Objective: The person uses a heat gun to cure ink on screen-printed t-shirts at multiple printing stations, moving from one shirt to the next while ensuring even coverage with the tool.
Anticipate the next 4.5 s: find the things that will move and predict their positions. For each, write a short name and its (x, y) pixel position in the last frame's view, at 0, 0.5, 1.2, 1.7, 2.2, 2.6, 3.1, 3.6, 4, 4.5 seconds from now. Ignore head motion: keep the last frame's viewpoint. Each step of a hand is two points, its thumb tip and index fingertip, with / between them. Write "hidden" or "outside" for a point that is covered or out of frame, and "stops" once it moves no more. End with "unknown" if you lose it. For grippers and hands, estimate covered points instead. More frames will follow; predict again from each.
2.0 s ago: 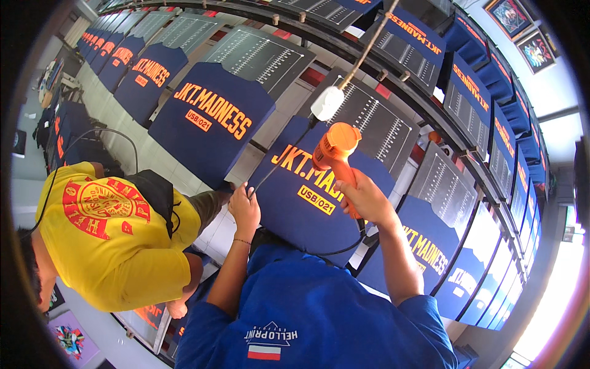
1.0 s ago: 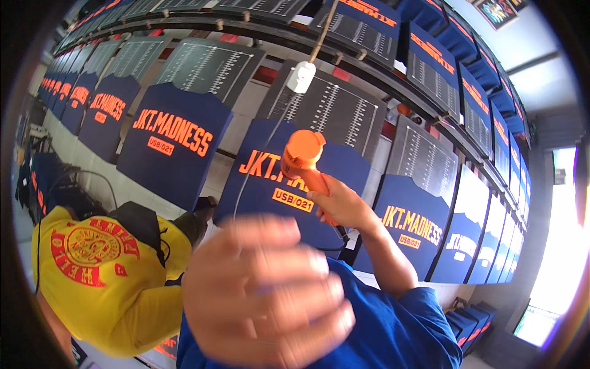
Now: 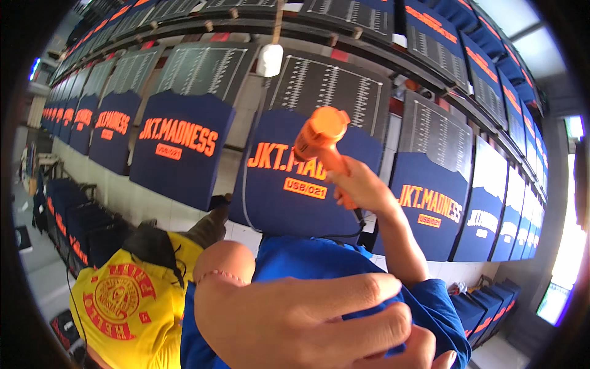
orange heat gun: (324, 142) (323, 142) (315, 161) (324, 152) (333, 140) (335, 151) (329, 162) (336, 170) (343, 147) (342, 151)
left hand: (373, 347)/(416, 361) (226, 126)/(229, 121) (248, 137)/(250, 140) (250, 138)/(250, 145) (252, 138)/(250, 143) (250, 138)/(250, 147) (250, 138)/(250, 148) (249, 138)/(249, 147) (251, 137)/(250, 150) (258, 142)/(252, 144)
right hand: (326, 174)/(330, 173) (325, 172)/(328, 172) (322, 195)/(325, 190) (328, 184)/(332, 182) (336, 168)/(338, 168) (337, 184)/(339, 182) (332, 197)/(335, 194) (340, 204)/(344, 199) (344, 178)/(345, 174) (343, 183)/(345, 179)

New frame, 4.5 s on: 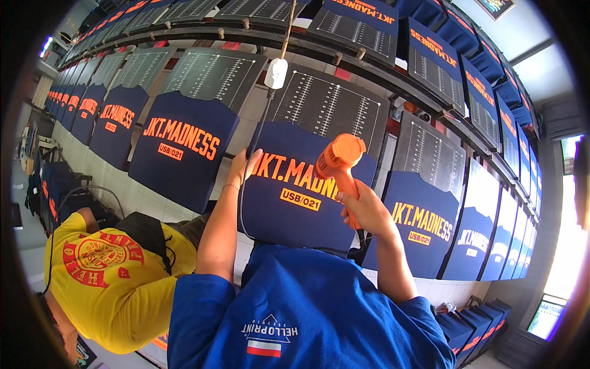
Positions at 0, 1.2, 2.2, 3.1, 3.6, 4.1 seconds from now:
orange heat gun: (340, 164) (340, 160) (351, 188) (353, 171) (351, 196) (359, 176)
left hand: (261, 150)/(254, 152) (239, 188)/(231, 181) (252, 228)/(248, 225) (277, 170)/(274, 149) (270, 189)/(266, 165) (271, 180)/(269, 157)
right hand: (339, 195)/(341, 191) (342, 189)/(342, 187) (343, 215)/(346, 216) (342, 195)/(343, 195) (342, 222)/(345, 225) (349, 199)/(350, 200)

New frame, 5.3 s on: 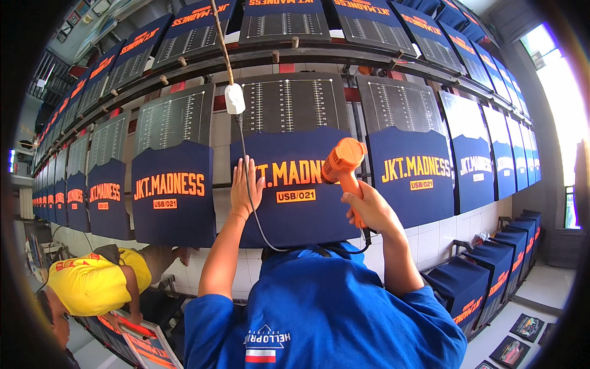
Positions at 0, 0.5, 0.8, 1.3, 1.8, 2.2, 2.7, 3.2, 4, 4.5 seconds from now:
orange heat gun: (344, 167) (361, 173) (363, 174) (355, 158) (355, 151) (365, 156) (373, 157) (373, 159) (374, 175) (369, 176)
left hand: (261, 178)/(251, 160) (264, 192)/(252, 173) (260, 191)/(248, 173) (258, 191)/(247, 173) (258, 213)/(248, 195) (258, 184)/(248, 165) (258, 181)/(249, 163) (258, 192)/(251, 172) (259, 176)/(252, 157) (262, 195)/(252, 175)
right hand: (347, 196)/(346, 194) (359, 200)/(359, 197) (363, 201)/(363, 197) (356, 186)/(356, 186) (354, 177)/(354, 175) (363, 180)/(363, 181) (367, 180)/(365, 184) (363, 182)/(364, 186) (367, 198)/(367, 200) (364, 201)/(363, 203)

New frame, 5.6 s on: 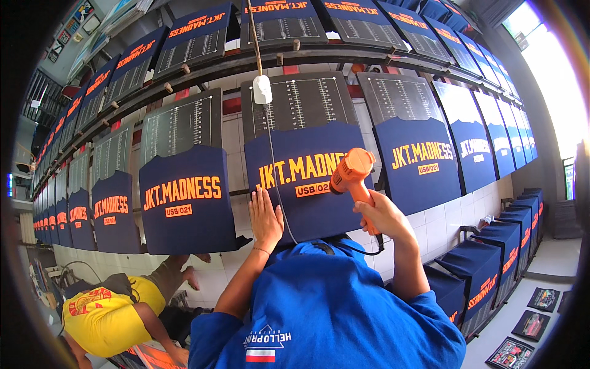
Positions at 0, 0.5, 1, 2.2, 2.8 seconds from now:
orange heat gun: (353, 176) (346, 176) (339, 176) (324, 175) (312, 179)
left hand: (278, 206)/(263, 190) (280, 208)/(265, 191) (180, 211)/(166, 213) (193, 207)/(177, 204) (207, 212)/(191, 206)
right hand: (358, 203)/(358, 203) (353, 201)/(353, 200) (348, 204)/(347, 202) (331, 205)/(334, 205) (324, 205)/(326, 206)

